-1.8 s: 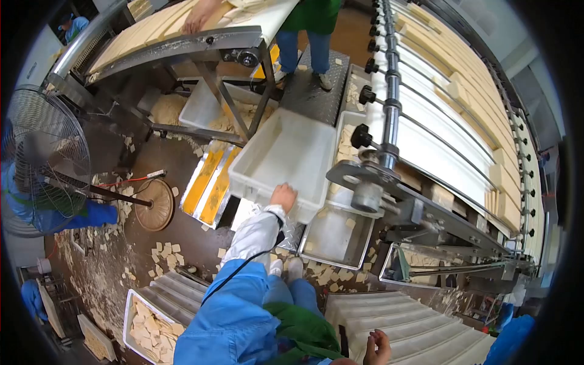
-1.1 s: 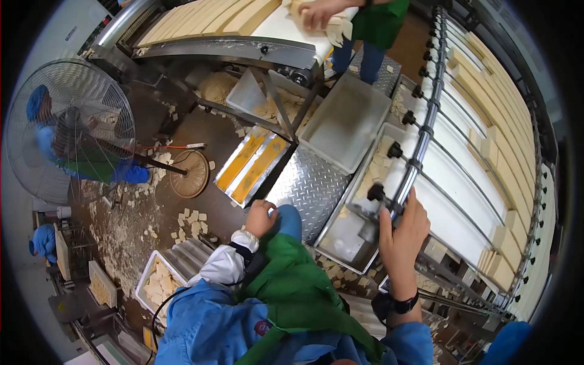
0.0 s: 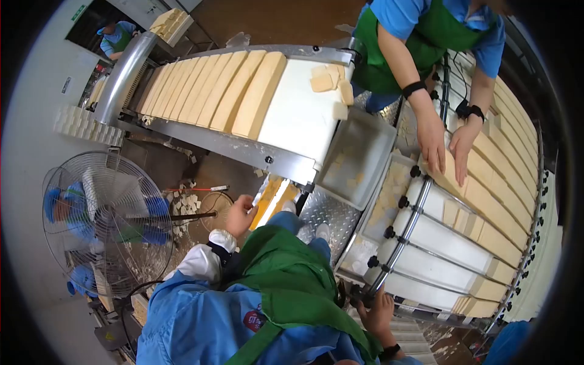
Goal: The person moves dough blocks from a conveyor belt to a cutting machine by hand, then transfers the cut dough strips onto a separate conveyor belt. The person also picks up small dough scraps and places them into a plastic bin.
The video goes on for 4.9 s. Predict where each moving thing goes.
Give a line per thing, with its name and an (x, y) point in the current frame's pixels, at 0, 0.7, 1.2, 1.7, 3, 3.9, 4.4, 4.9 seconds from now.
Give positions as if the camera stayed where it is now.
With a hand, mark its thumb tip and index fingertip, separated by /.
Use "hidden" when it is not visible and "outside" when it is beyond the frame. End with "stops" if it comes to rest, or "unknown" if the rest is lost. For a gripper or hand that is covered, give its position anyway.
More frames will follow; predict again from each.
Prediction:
long stack of dough strips: (260, 94) (260, 96) (260, 96) (286, 102) (498, 277) (505, 182) hidden hidden
long stack of dough strips: (222, 89) (222, 89) (222, 89) (222, 89) (222, 89) (222, 89) (242, 93) (246, 88)
left hand: (257, 207)/(251, 198) (249, 138)/(242, 126) (247, 134)/(250, 127) (262, 128)/(258, 102) (455, 248)/(456, 242) (278, 132)/(267, 118) (235, 132)/(227, 124) (243, 133)/(237, 123)
right hand: (360, 303)/(382, 283) (264, 69)/(273, 55) (269, 65)/(277, 58) (314, 122)/(323, 83) (464, 258)/(480, 259) (338, 126)/(342, 107) (251, 72)/(258, 57) (262, 67)/(278, 57)

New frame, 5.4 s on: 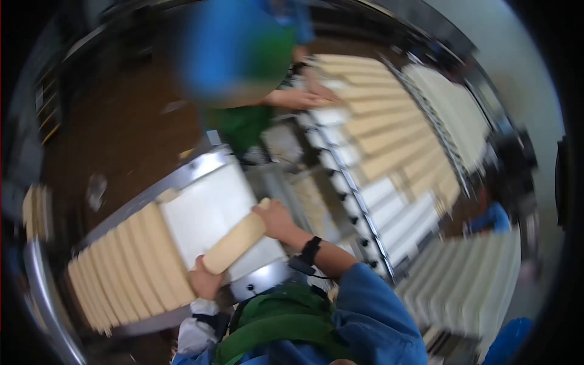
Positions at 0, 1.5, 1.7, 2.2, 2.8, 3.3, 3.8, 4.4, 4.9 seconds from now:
long stack of dough strips: (235, 241) (450, 186) (445, 193) hidden hidden hidden hidden hidden hidden
long stack of dough strips: (146, 263) (146, 263) (146, 263) (146, 263) (176, 256) (218, 249) (382, 238) (422, 231) (430, 222)
small dough scrap: hidden (401, 215) (374, 204) hidden hidden hidden hidden hidden hidden
left hand: (224, 268)/(207, 253) (400, 218)/(394, 214) (381, 216)/(370, 208) (205, 290)/(182, 293) (200, 288)/(179, 287) (213, 284)/(193, 269) (356, 271)/(347, 242) (407, 254)/(403, 240) (412, 244)/(410, 236)
right hand: (264, 224)/(254, 207) (411, 216)/(422, 192) (403, 206)/(410, 183) (193, 253)/(178, 240) (149, 228)/(147, 207) (239, 239)/(227, 208) (405, 233)/(406, 213) (431, 201)/(436, 205) (436, 193)/(443, 193)

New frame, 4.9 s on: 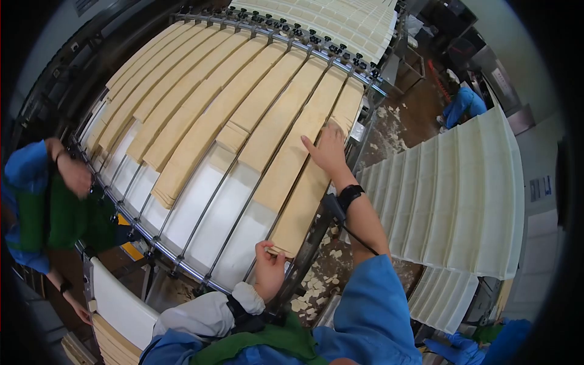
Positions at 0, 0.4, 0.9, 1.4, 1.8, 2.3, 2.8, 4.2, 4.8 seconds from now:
long stack of dough strips: (305, 201) (310, 188) (314, 181) (316, 159) (316, 159) hidden hidden hidden hidden
long stack of dough strips: (136, 337) (136, 337) (136, 337) (136, 337) (136, 337) (140, 317) (141, 313) (196, 223) (202, 206)
small dough scrap: (276, 252) (287, 237) (297, 224) (174, 280) (123, 287) hidden hidden hidden hidden
left hand: (283, 254)/(273, 243) (290, 237)/(283, 232) (292, 226)/(289, 221) (171, 299)/(162, 294) (142, 326)/(129, 326) (145, 355)/(141, 361) (143, 357)/(143, 357) (152, 274)/(132, 256) (154, 255)/(143, 240)
right hand: (302, 140)/(324, 126) (327, 134)/(353, 128) (312, 134)/(335, 113) (287, 213)/(291, 180) (173, 274)/(145, 259) (107, 333)/(96, 325) (104, 331)/(94, 320) (191, 186)/(203, 163) (212, 144)/(238, 130)

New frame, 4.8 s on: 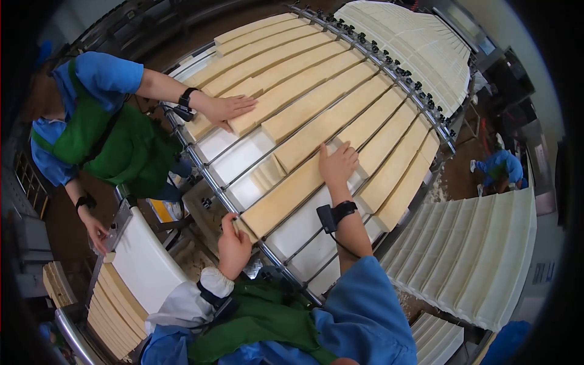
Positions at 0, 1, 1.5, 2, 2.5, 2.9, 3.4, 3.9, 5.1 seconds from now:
long stack of dough strips: (287, 196) hidden hidden hidden hidden (314, 173) (314, 173) (314, 173) hidden
long stack of dough strips: (119, 311) (119, 311) (135, 302) (131, 299) (153, 291) (180, 272) (297, 233) (325, 202) hidden
left hand: (240, 232)/(234, 214) (150, 313)/(135, 314) (150, 328)/(140, 330) (142, 327)/(137, 324) (158, 315)/(143, 304) (167, 298)/(150, 283) (276, 279)/(262, 244) (290, 235)/(279, 210) (150, 333)/(144, 336)
right hand: (324, 146)/(349, 143) (158, 269)/(139, 259) (110, 291)/(99, 278) (110, 285)/(101, 271) (155, 290)/(138, 265) (198, 267)/(183, 251) (336, 211)/(321, 188) (310, 234)/(305, 217) (126, 329)/(120, 318)

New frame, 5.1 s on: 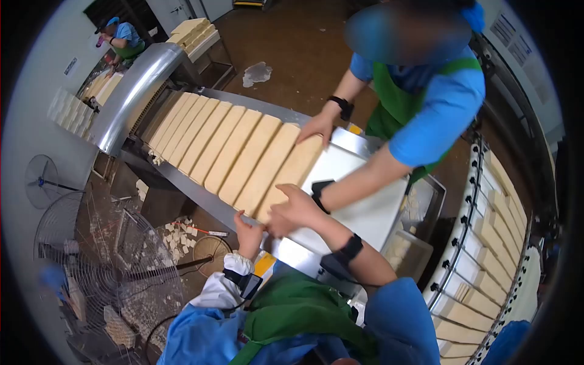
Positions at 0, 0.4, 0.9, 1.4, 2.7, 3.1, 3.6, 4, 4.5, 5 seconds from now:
long stack of dough strips: (267, 169) (277, 183) (290, 186) (320, 218) (436, 348) (443, 349) (443, 349) hidden hidden hidden
left hand: (262, 226)/(244, 212) (253, 217)/(239, 199) (266, 217)/(253, 195) (291, 223)/(288, 204) (413, 344)/(423, 331) (421, 333)/(431, 319) (361, 265)/(357, 254) (360, 255)/(356, 232) (355, 288)/(356, 265) (333, 277)/(339, 246)
right hand: (274, 207)/(279, 187) (278, 147)/(291, 131) (290, 145)/(310, 131) (346, 225)/(357, 205) (422, 351)/(434, 343) (418, 348)/(431, 339) (415, 301)/(438, 299) (415, 302)/(438, 301) (412, 298)/(433, 296) (411, 300)/(435, 295)

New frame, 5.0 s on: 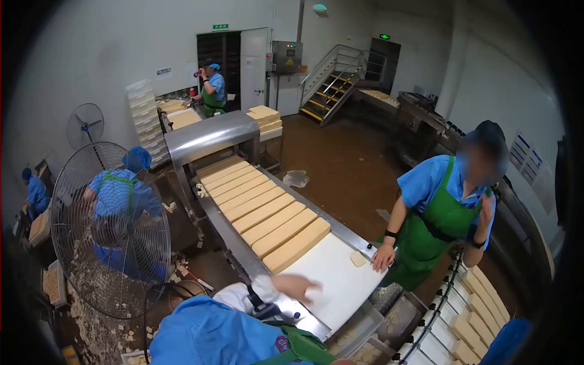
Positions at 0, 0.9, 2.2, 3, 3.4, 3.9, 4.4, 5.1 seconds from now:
long stack of dough strips: (297, 245) (297, 245) (324, 284) outside hidden hidden hidden hidden
long stack of dough strips: (274, 223) (274, 223) (274, 223) (274, 223) (274, 223) (274, 223) (274, 223) (297, 238)
left hand: (311, 303)/(321, 285) (271, 274)/(270, 248) (294, 288)/(301, 273) outside outside outside (313, 311)/(313, 303) (278, 274)/(271, 256)
right hand: (371, 363)/(396, 361) (338, 265)/(348, 251) (333, 307)/(348, 298) outside unknown

